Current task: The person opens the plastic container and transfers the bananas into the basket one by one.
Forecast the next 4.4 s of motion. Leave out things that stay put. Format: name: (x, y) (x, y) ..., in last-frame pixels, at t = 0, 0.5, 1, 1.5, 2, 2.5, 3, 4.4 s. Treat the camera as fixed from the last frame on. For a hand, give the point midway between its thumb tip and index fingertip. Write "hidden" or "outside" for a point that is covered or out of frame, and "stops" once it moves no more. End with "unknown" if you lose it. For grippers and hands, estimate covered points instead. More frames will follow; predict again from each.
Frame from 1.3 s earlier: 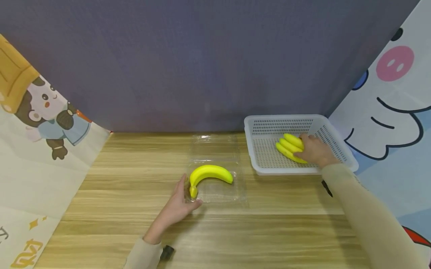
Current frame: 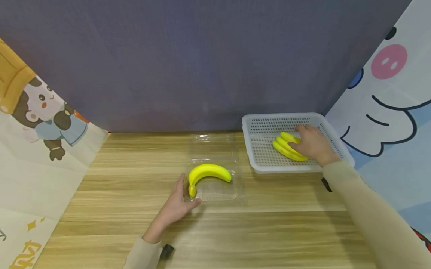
right hand: (295, 138) (290, 136) (283, 136) (276, 138) (268, 143) (261, 149) (252, 152) (229, 157)

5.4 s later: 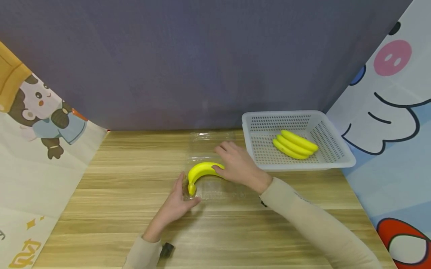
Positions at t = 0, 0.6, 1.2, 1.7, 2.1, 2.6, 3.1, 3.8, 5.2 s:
right hand: (216, 160) (209, 162) (204, 163) (201, 167) (201, 170) (203, 174) (209, 178) (210, 178) (212, 168)

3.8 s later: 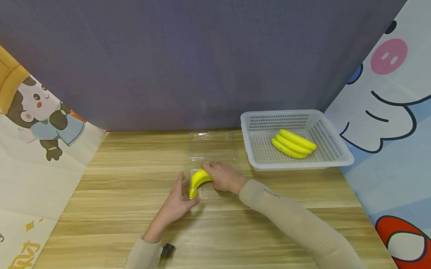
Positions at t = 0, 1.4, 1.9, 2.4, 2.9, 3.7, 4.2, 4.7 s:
single yellow banana: (207, 176) (208, 165) (211, 159) (214, 153) (221, 146) (236, 138) (243, 133) (250, 130)
right hand: (210, 178) (212, 167) (216, 160) (220, 154) (229, 147) (243, 139) (251, 135) (257, 132)

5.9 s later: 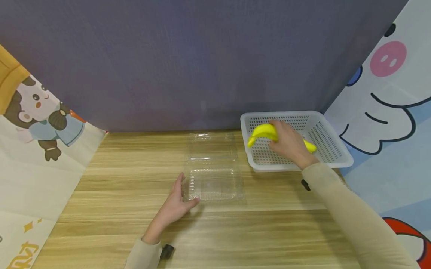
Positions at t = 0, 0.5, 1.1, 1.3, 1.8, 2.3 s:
single yellow banana: (267, 131) (271, 132) (271, 136) (271, 137) (271, 145) (272, 148)
right hand: (274, 133) (278, 134) (279, 137) (279, 139) (279, 145) (280, 147)

